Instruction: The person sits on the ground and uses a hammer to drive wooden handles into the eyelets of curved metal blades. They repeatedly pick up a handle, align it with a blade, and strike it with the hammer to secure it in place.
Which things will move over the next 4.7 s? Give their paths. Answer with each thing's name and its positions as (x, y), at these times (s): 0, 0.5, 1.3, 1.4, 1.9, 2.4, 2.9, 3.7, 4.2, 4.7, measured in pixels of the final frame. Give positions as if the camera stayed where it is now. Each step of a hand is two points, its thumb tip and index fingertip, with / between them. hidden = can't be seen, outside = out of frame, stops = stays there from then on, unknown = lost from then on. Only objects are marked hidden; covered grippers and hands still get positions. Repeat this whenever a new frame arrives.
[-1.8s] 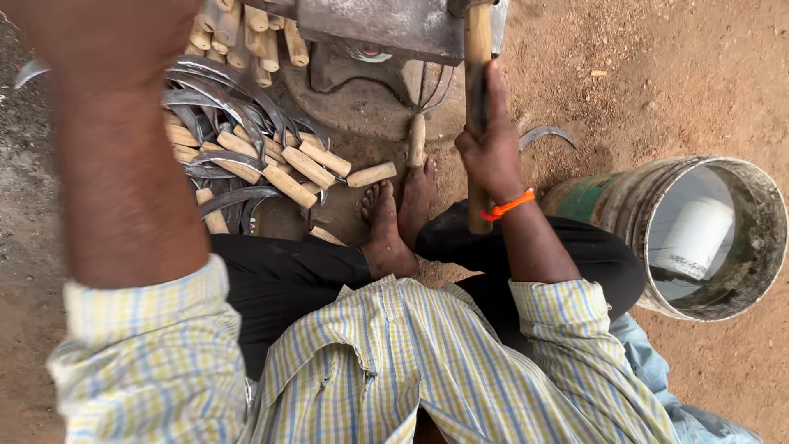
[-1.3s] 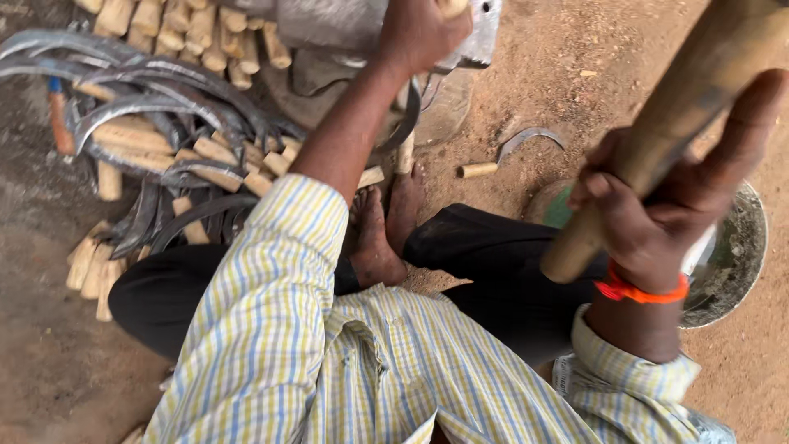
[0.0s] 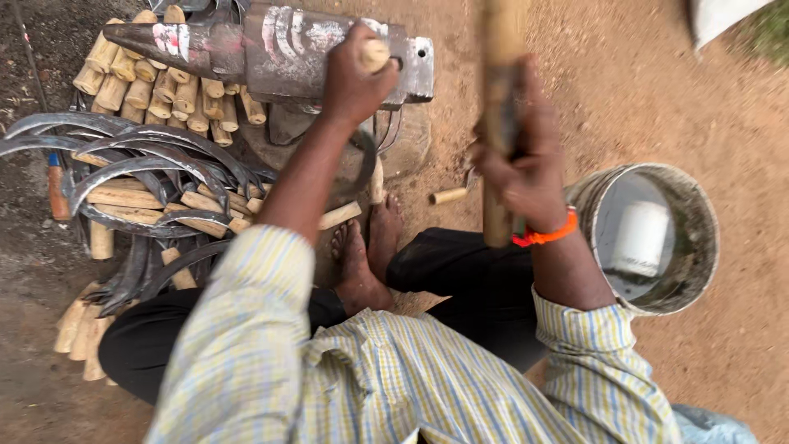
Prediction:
hammer with wooden handle: (499, 92) (419, 35) (399, 111) (396, 120) (497, 108) (417, 101) (415, 93) (395, 93) (412, 99) (418, 103)
sickle with wooden handle: (370, 99) (346, 112) (308, 134) (309, 136) (295, 138) (296, 130) (306, 113) (317, 88) (343, 98) (341, 106)
left hand: (391, 61)/(383, 48) (58, 148)/(33, 93) (332, 194)/(327, 179) (331, 193)/(325, 175) (290, 200)/(282, 171) (288, 191)/(286, 164) (296, 173)/(292, 139) (305, 145)/(305, 110) (324, 156)/(327, 118) (323, 167)/(325, 131)
right hand: (481, 149)/(527, 69) (430, 12)/outside (411, 177)/(421, 113) (412, 178)/(421, 116) (471, 148)/(532, 75) (420, 130)/(422, 56) (422, 133)/(428, 52) (402, 110)/(387, 56) (421, 125)/(390, 67) (439, 134)/(416, 65)

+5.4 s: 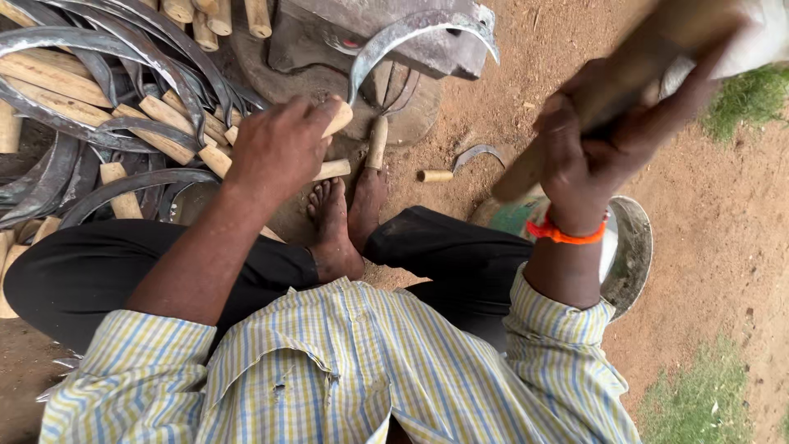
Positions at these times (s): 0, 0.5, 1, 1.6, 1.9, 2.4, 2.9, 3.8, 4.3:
hammer with wooden handle: (623, 80) (630, 72) (590, 67) (478, 74) (581, 74) (529, 85) (482, 79) (444, 96) (462, 67)
sickle with wooden handle: (357, 74) (345, 81) (331, 83) (316, 90) (303, 94) (288, 98) (288, 96) (338, 49) (370, 9)
left hand: (322, 144)/(330, 102) (312, 151)/(318, 112) (307, 162)/(306, 117) (293, 170)/(293, 125) (284, 178)/(282, 132) (274, 186)/(269, 136) (267, 183)/(266, 136) (317, 95)/(329, 89) (353, 47)/(357, 55)
right hand: (559, 115)/(675, 82) (555, 105)/(659, 85) (534, 95)/(604, 54) (486, 110)/(508, 42) (532, 95)/(622, 52) (506, 106)/(557, 39) (468, 124)/(489, 48) (446, 156)/(459, 77) (443, 102)/(459, 21)

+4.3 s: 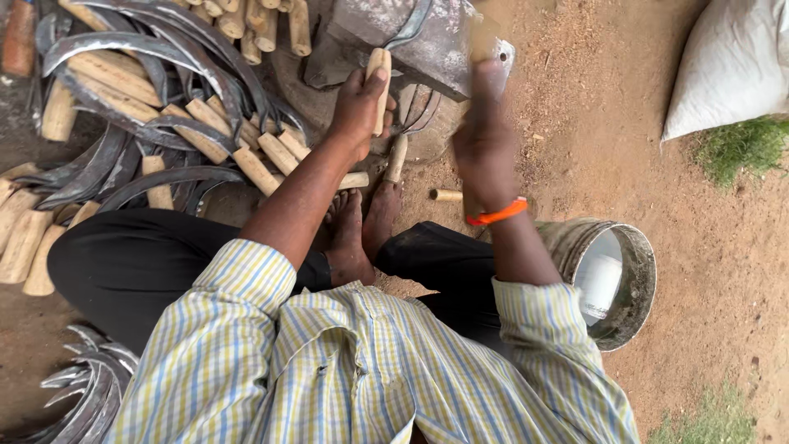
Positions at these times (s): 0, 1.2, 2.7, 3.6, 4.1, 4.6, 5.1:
hammer with wooden handle: (483, 92) (499, 96) (647, 145) (481, 99) (495, 102) (519, 105) (558, 110)
sickle with wooden handle: (401, 39) (392, 40) (401, 55) (399, 64) (400, 80) (396, 107) (396, 130)
left hand: (383, 72)/(385, 79) (375, 66)/(375, 67) (400, 92)/(401, 91) (391, 99)/(392, 104) (378, 119)/(380, 125) (367, 143)/(371, 147) (360, 163)/(369, 167)
right hand: (463, 124)/(484, 52) (478, 140)/(524, 63) (597, 178)/(697, 115) (472, 157)/(507, 87) (484, 155)/(519, 81) (510, 152)/(545, 84) (528, 137)/(589, 77)

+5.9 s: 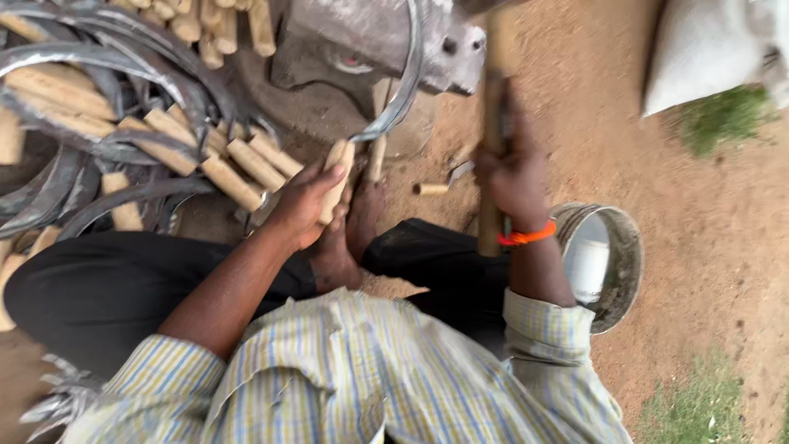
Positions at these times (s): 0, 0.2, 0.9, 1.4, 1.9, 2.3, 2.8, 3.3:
hammer with wooden handle: (496, 99) (515, 95) (442, 112) (481, 101) (435, 97) (440, 94) (433, 104) (441, 100)
sickle with wooden handle: (380, 126) (383, 113) (366, 84) (325, 97) (345, 74) (312, 78) (305, 86) (269, 124)
left hand: (340, 165)/(349, 165) (350, 150)/(355, 152) (354, 151)/(334, 114) (292, 155)/(306, 131) (302, 132)/(318, 106) (320, 149)/(296, 111) (301, 160)/(279, 119) (254, 195)/(260, 166)
right hand: (478, 157)/(511, 81) (486, 156)/(525, 93) (436, 173)/(454, 115) (459, 141)/(497, 77) (429, 155)/(443, 78) (426, 163)/(450, 102) (423, 169)/(450, 103) (431, 142)/(446, 65)

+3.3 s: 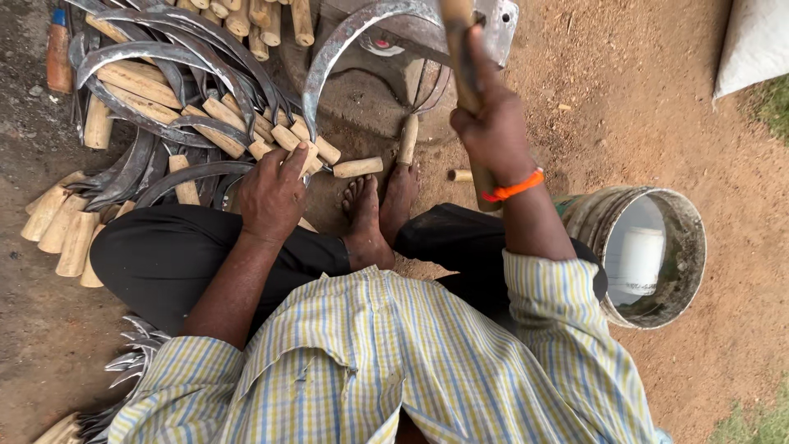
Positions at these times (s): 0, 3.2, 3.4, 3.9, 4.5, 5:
hammer with wooden handle: (467, 68) (470, 109) stops
sickle with wooden handle: (274, 116) (274, 116) (265, 130) (255, 126) (239, 28) outside
left hand: (296, 176)/(301, 147) (257, 121)/(238, 112) (270, 142)/(247, 127) (276, 132)/(260, 125) outside outside
right hand: (460, 116)/(472, 32) (545, 155)/(567, 120) (517, 156)/(535, 116) (485, 186)/(499, 132) (497, 180)/(514, 136) (481, 144)/(500, 99)

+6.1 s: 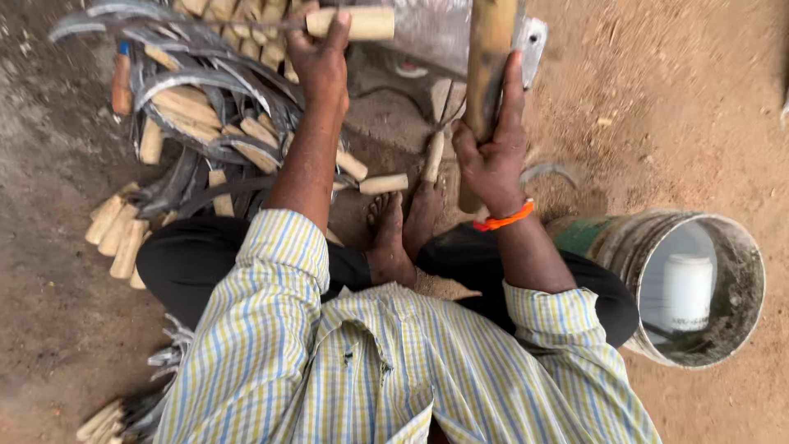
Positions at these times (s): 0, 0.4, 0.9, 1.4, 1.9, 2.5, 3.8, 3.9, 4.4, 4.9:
hammer with wooden handle: (486, 74) (505, 85) (489, 100) (489, 109) (490, 111) (717, 119) (465, 77) (501, 75) (478, 93) (507, 117)
sickle with wooden handle: (281, 25) outside (412, 86) (414, 66) (411, 58) (418, 32) (422, 28) (421, 26) (398, 55) (394, 75)
left hand: (342, 9)/outside outside (411, 146)/(384, 129) (417, 125)/(394, 110) (404, 113)/(381, 88) (404, 73)/(406, 78) (414, 73)/(410, 75) (405, 74)/(409, 72) (362, 110)/(408, 104) (361, 141)/(375, 105)
right hand: (466, 128)/(520, 62) (497, 149)/(527, 84) (481, 166)/(507, 104) (479, 170)/(507, 103) (481, 168)/(510, 98) (682, 97)/(773, 55) (470, 125)/(485, 42) (496, 132)/(530, 62) (478, 165)/(498, 101) (492, 171)/(533, 103)

